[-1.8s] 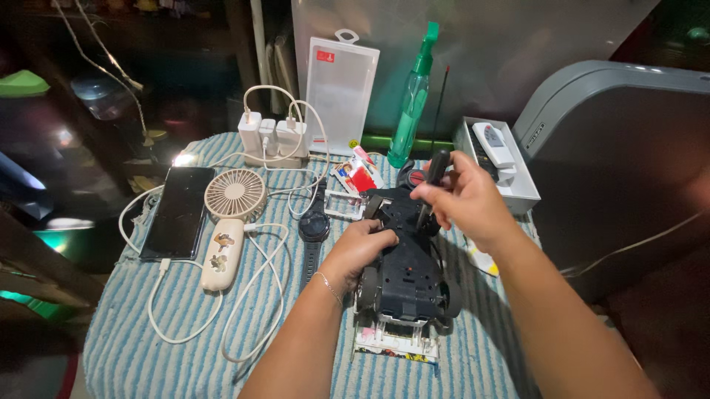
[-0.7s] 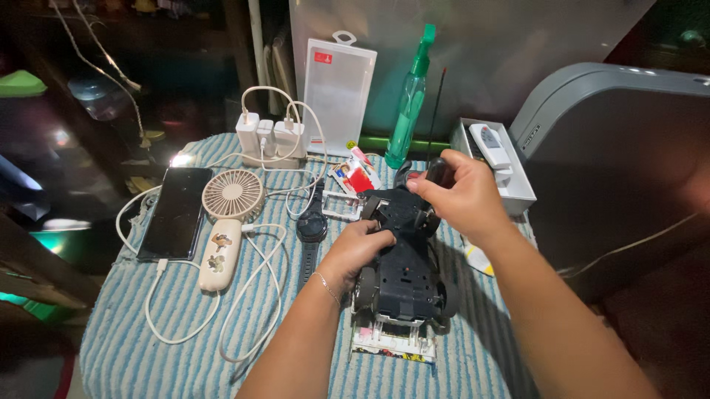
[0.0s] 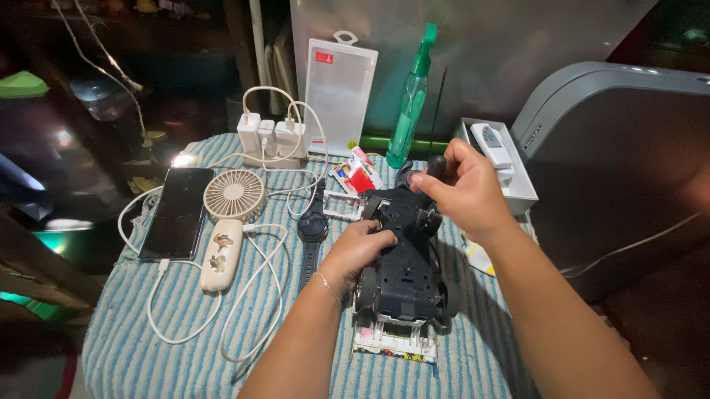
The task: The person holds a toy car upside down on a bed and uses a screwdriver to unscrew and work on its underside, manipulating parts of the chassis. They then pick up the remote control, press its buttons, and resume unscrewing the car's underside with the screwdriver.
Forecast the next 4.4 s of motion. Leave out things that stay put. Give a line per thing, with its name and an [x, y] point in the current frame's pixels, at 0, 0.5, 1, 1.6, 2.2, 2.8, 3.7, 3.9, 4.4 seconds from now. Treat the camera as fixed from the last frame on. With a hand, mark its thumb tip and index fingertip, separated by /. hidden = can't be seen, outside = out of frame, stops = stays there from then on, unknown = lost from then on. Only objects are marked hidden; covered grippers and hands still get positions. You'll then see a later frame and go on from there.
black-handled screwdriver: [430, 183] [427, 185] [421, 188] [452, 194] [441, 195] [441, 192] [446, 191] [438, 189] [440, 191]
right hand: [415, 177]/[440, 173] [409, 179]/[433, 174] [421, 188]/[418, 160] [451, 177]/[466, 178] [433, 193]/[438, 189] [439, 190]/[442, 165] [435, 178]/[450, 177] [438, 185]/[450, 164] [430, 182]/[446, 170]

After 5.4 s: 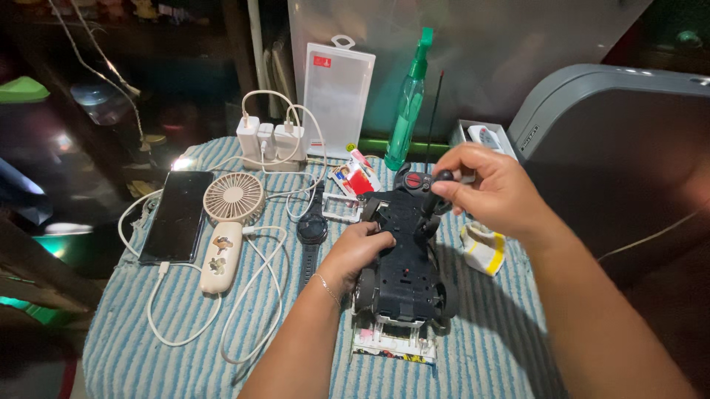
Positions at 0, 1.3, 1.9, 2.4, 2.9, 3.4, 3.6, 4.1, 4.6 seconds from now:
right hand: [435, 187]/[434, 176] [437, 188]/[445, 178] [442, 201]/[434, 181] [441, 200]/[424, 176] [439, 198]/[424, 162] [437, 182]/[423, 155] [445, 196]/[430, 178] [440, 192]/[432, 174] [450, 195]/[441, 178]

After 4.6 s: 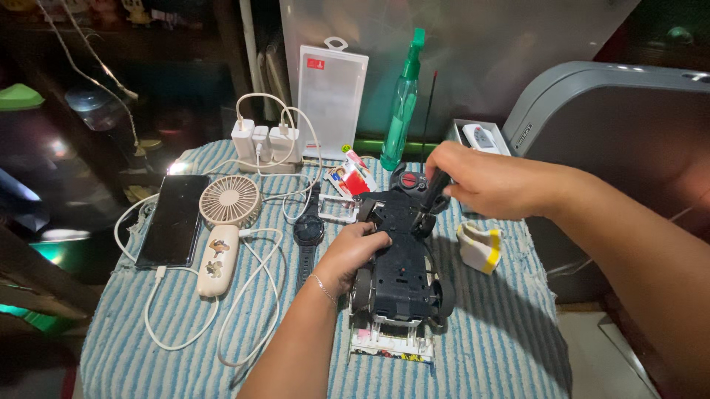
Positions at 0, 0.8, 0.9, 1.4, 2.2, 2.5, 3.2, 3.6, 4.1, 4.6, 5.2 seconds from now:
toy race car with black chassis: [401, 267] [400, 267] [400, 266] [402, 267] [400, 267] [401, 267] [402, 267] [402, 268] [401, 267] [399, 267] [403, 251]
black-handled screwdriver: [433, 193] [433, 196] [434, 194] [435, 198] [431, 201] [435, 202] [435, 199] [434, 197] [442, 195] [472, 228] [496, 254]
left hand: [387, 240]/[392, 238] [388, 240]/[393, 239] [386, 240]/[393, 238] [389, 240]/[394, 240] [388, 241]/[393, 239] [388, 241]/[393, 239] [389, 240]/[393, 239] [389, 240]/[394, 239] [388, 240]/[394, 238] [389, 237]/[394, 238] [388, 218]/[395, 207]
right hand: [443, 195]/[433, 178] [436, 185]/[473, 199] [423, 178]/[432, 167] [451, 196]/[431, 189] [433, 184]/[444, 177] [441, 197]/[435, 189] [436, 197]/[449, 188] [449, 199]/[431, 186] [443, 186]/[440, 167] [540, 172]/[541, 196] [498, 249]/[508, 241]

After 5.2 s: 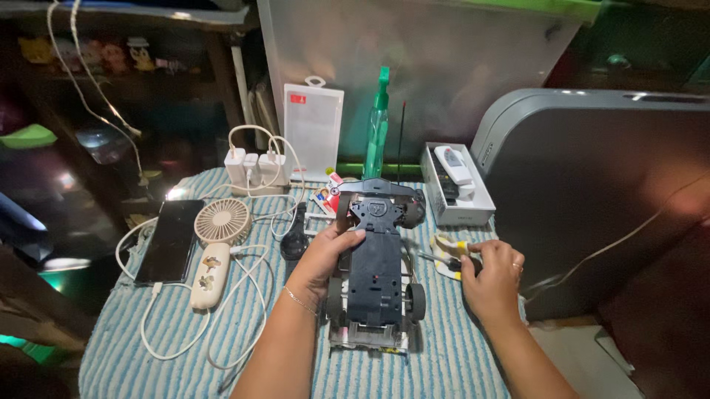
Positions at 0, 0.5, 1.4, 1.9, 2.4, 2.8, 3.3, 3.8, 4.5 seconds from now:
toy race car with black chassis: [375, 264] [385, 246] [418, 240] [376, 242] [380, 241] [414, 232] [430, 225] [429, 226] [426, 229]
black-handled screwdriver: [457, 262] hidden hidden [483, 276] stops
left hand: [360, 235]/[367, 225] [368, 221]/[373, 206] [402, 231]/[397, 209] [359, 244]/[358, 220] [354, 250]/[347, 204] [415, 255]/[375, 189] [392, 244]/[375, 206] [416, 244]/[378, 204] [391, 238]/[374, 204]
right hand: [465, 260]/[473, 251] [449, 248]/[424, 241] [438, 232]/[419, 211] [398, 262]/[390, 228] [414, 233]/[407, 202] [412, 209]/[393, 202] [474, 207]/[408, 185] [468, 211]/[407, 186] [461, 203]/[404, 185]

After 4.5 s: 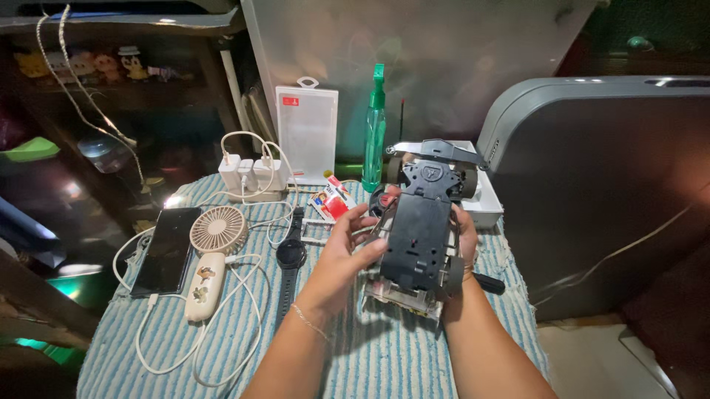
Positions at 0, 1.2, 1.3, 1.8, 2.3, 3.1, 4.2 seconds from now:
toy race car with black chassis: [420, 233] [344, 191] [348, 192] [350, 195] [368, 200] [366, 208] [369, 210]
black remote control with red buttons and antenna: [385, 202] [398, 207] [401, 208] [405, 199] [456, 204] [438, 291] [436, 312]
left hand: [382, 243]/[367, 206] [341, 260]/[327, 209] [343, 258]/[329, 207] [343, 263]/[331, 209] [354, 256]/[341, 208] [357, 254]/[345, 210] [357, 257]/[347, 212]
right hand: [456, 205]/[397, 186] [418, 214]/[424, 189] [409, 221]/[416, 187] [409, 216]/[409, 198] [478, 212]/[490, 185] [483, 281]/[480, 242] [471, 303]/[479, 265]

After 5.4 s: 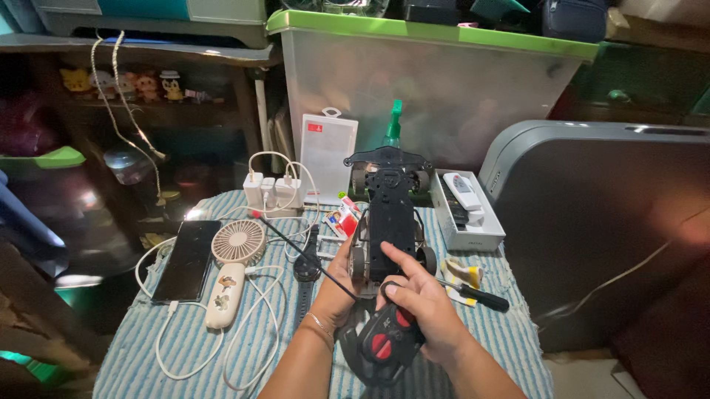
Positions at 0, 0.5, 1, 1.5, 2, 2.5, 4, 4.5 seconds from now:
black remote control with red buttons and antenna: [392, 336] [395, 340] [412, 330] [416, 294] [446, 291] [441, 315] [389, 320] [386, 330]
right hand: [390, 286]/[381, 251] [390, 293]/[386, 249] [411, 284]/[417, 236] [432, 264]/[416, 247] [460, 291]/[458, 269] [458, 312]/[447, 285] [392, 339]/[388, 311] [383, 361]/[377, 312]

